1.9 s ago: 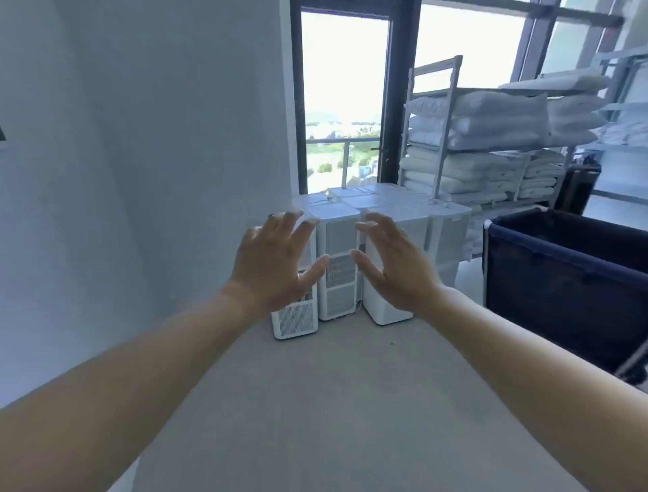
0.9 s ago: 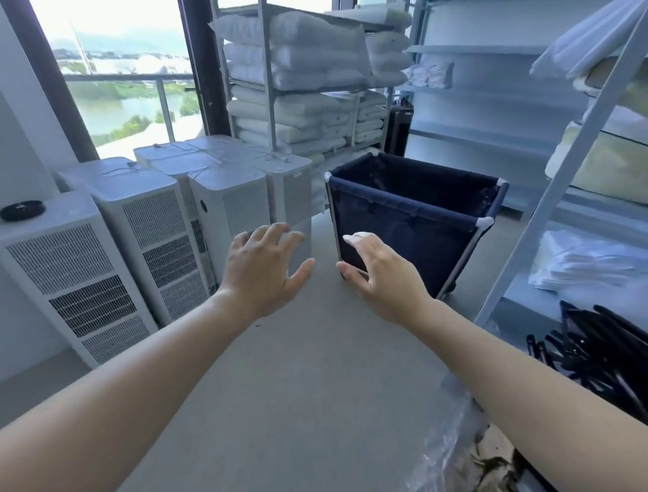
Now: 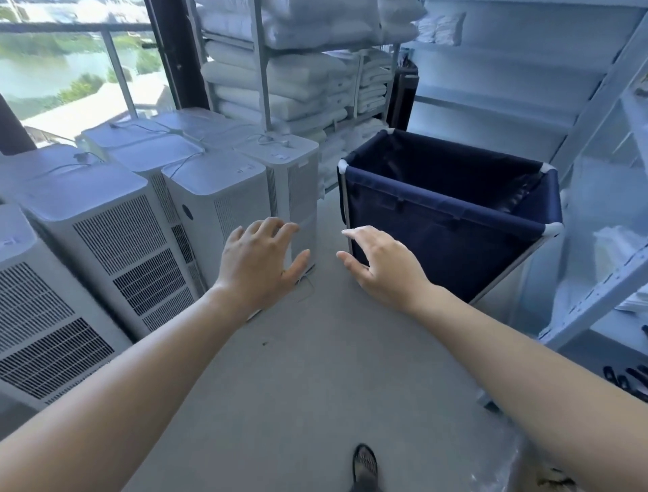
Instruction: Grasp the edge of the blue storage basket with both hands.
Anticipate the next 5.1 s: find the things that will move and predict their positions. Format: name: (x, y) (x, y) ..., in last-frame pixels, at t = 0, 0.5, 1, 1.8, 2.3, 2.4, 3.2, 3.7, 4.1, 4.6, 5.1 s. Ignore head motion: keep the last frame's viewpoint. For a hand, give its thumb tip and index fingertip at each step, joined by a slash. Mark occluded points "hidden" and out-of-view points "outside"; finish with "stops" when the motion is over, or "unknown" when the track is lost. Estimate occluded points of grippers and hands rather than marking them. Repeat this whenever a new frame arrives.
blue wheeled fabric storage basket: (443, 211) (443, 211) (443, 211) (443, 211) (443, 211) (443, 211) (447, 208) (450, 209) (455, 204) (456, 201) (453, 215)
left hand: (306, 251)/(295, 230) (331, 178)/(324, 168) (345, 147)/(344, 142) (351, 150)/(355, 147) (354, 161)/(357, 161) (353, 162)/(357, 162) (344, 167)/(352, 167) (353, 169)/(359, 170) (363, 169)/(371, 168) (365, 150)/(373, 148) (372, 158)/(382, 159)
right hand: (341, 251)/(344, 230) (345, 181)/(348, 174) (356, 149)/(358, 147) (367, 154)/(372, 153) (365, 163)/(370, 162) (363, 164)/(369, 164) (360, 173)/(363, 172) (372, 177)/(374, 175) (376, 176)/(382, 172) (375, 154)/(383, 155) (370, 159)/(378, 162)

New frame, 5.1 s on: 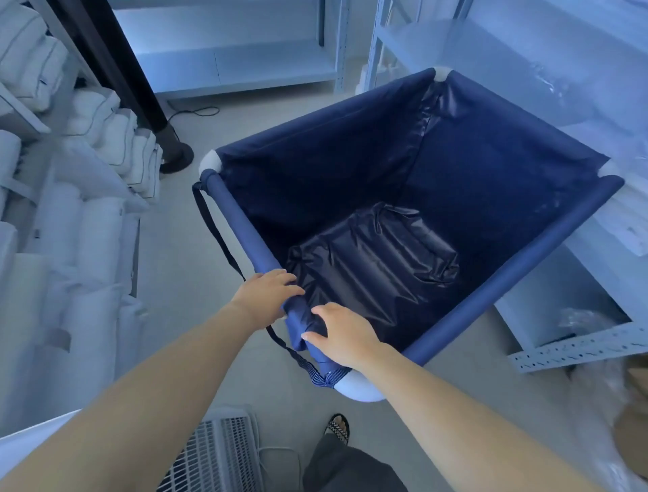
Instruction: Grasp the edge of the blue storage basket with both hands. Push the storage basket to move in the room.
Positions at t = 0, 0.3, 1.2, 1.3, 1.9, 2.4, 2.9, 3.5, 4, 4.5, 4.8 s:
blue wheeled fabric storage basket: (390, 223) (387, 223) (347, 223) (335, 218) (312, 196) (298, 182) (287, 190) (292, 202) (228, 224) stops
left hand: (288, 304)/(306, 284) (290, 308)/(302, 290) (287, 342)/(296, 318) (296, 343)/(302, 319) (278, 311)/(293, 283) (313, 287)/(309, 266) (334, 290)/(330, 270) (367, 298)/(367, 275) (457, 180)/(440, 171) (415, 94)/(402, 90) (378, 54)/(369, 53)
right hand: (304, 329)/(313, 305) (303, 333)/(314, 320) (321, 367)/(320, 343) (330, 366)/(326, 339) (362, 326)/(367, 302) (381, 281)/(383, 267) (402, 271)/(399, 257) (428, 274)/(420, 260) (482, 169)/(467, 161) (441, 88)/(431, 84) (403, 45)/(395, 47)

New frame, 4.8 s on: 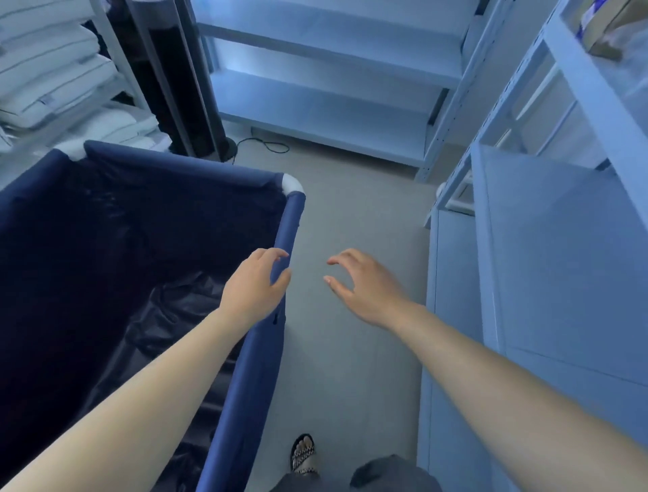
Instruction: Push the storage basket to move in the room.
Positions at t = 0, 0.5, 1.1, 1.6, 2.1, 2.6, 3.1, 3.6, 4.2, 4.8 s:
blue wheeled fabric storage basket: (137, 309) (137, 309) (137, 309) (137, 309) (137, 309) (137, 309) (137, 309) (145, 384) (146, 387) (167, 364)
left hand: (286, 266)/(285, 251) (311, 173)/(304, 166) (282, 127)/(273, 124) (241, 116)/(224, 115) (205, 123)/(182, 127) (168, 137)/(141, 145) (161, 153)/(147, 170) (159, 156)/(164, 173) (196, 166)/(187, 179) (246, 165)/(247, 176)
right hand: (326, 275)/(329, 262) (343, 162)/(341, 157) (308, 110)/(304, 108) (262, 92)/(255, 92) (210, 99)/(196, 103) (161, 117)/(145, 124) (146, 142)/(132, 154) (152, 149)/(138, 164) (155, 156)/(142, 166) (189, 151)/(181, 158)

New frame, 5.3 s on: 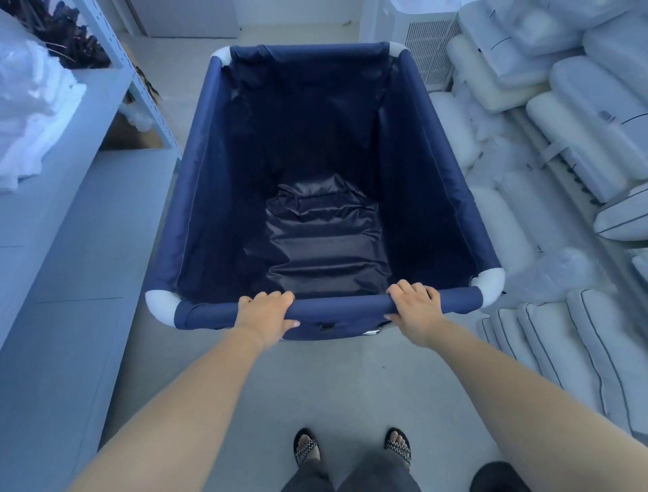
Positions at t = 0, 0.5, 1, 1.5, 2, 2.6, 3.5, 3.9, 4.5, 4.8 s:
blue wheeled fabric storage basket: (319, 193) (356, 216) (390, 227) (382, 205) (353, 167) (340, 128) (314, 73) (294, 51) (280, 27) (275, 15)
left hand: (297, 314)/(287, 303) (350, 355)/(332, 346) (418, 375)/(394, 355) (419, 342)/(390, 333) (391, 279)/(372, 271) (365, 219)/(353, 208) (329, 137)/(319, 133) (303, 107)/(294, 104) (285, 75)/(278, 73) (280, 58)/(275, 56)
right hand: (385, 307)/(389, 294) (437, 337)/(439, 322) (486, 348)/(492, 326) (478, 319)/(486, 301) (438, 265)/(440, 248) (407, 211)/(410, 193) (376, 123)/(370, 117) (346, 97)/(345, 94) (325, 68)/(324, 66) (318, 52)/(318, 50)

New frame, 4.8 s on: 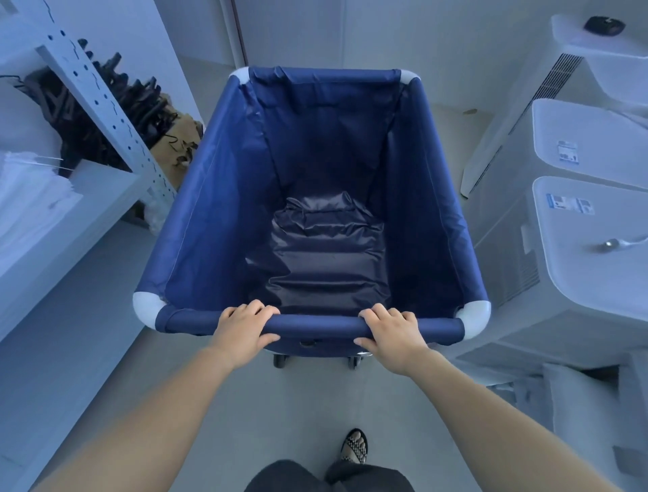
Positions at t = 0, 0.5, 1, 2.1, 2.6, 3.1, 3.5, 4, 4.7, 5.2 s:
blue wheeled fabric storage basket: (319, 213) (318, 151) (315, 109) (334, 44) (337, 26) (347, 15) (354, 10) (354, 2) outside outside
left hand: (279, 328)/(278, 309) (284, 250)/(286, 238) (283, 193)/(283, 184) (316, 105)/(314, 102) (321, 83)/(320, 80) (337, 69)/(335, 67) (349, 63)/(348, 60) (353, 52)/(350, 50) (357, 40)/(353, 37) (374, 41)/(369, 39)
right hand: (355, 334)/(361, 314) (351, 252)/(361, 241) (340, 196)/(350, 190) (360, 103)/(366, 101) (363, 81)/(367, 79) (374, 65)/(377, 65) (386, 55)/(387, 54) (387, 45)/(387, 45) (390, 31)/(386, 33) (406, 33)/(400, 34)

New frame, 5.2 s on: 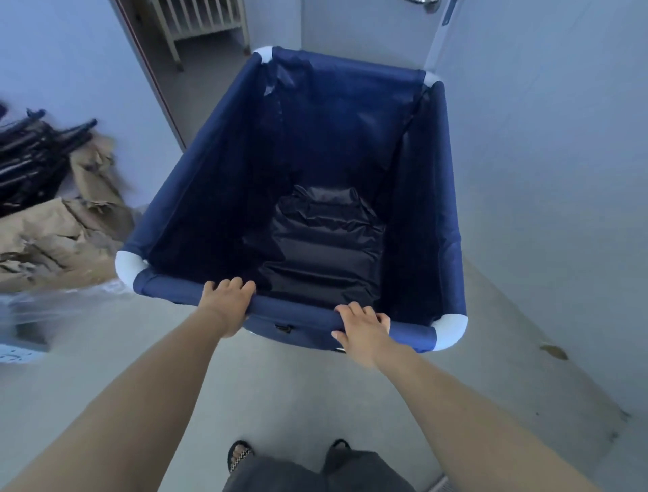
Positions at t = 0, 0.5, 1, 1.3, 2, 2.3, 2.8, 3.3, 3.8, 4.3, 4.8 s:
blue wheeled fabric storage basket: (319, 201) (324, 225) (325, 251) (345, 265) (390, 289) (408, 299) (419, 298) (425, 291) (406, 265) (370, 218) (357, 188)
left hand: (248, 308)/(250, 291) (273, 346)/(280, 323) (276, 389)/(280, 365) (293, 410)/(296, 384) (366, 450)/(363, 415) (360, 469)/(359, 431) (398, 469)/(394, 429) (418, 460)/(413, 420) (392, 416)/(389, 389) (346, 341)/(344, 318) (323, 299)/(319, 281)
right hand: (333, 326)/(336, 307) (367, 355)/(371, 333) (379, 394)/(383, 371) (399, 407)/(400, 382) (465, 428)/(463, 398) (436, 444)/(428, 414) (468, 435)/(455, 406) (486, 420)/(470, 391) (458, 383)/(444, 358) (409, 325)/(403, 303) (383, 290)/(384, 273)

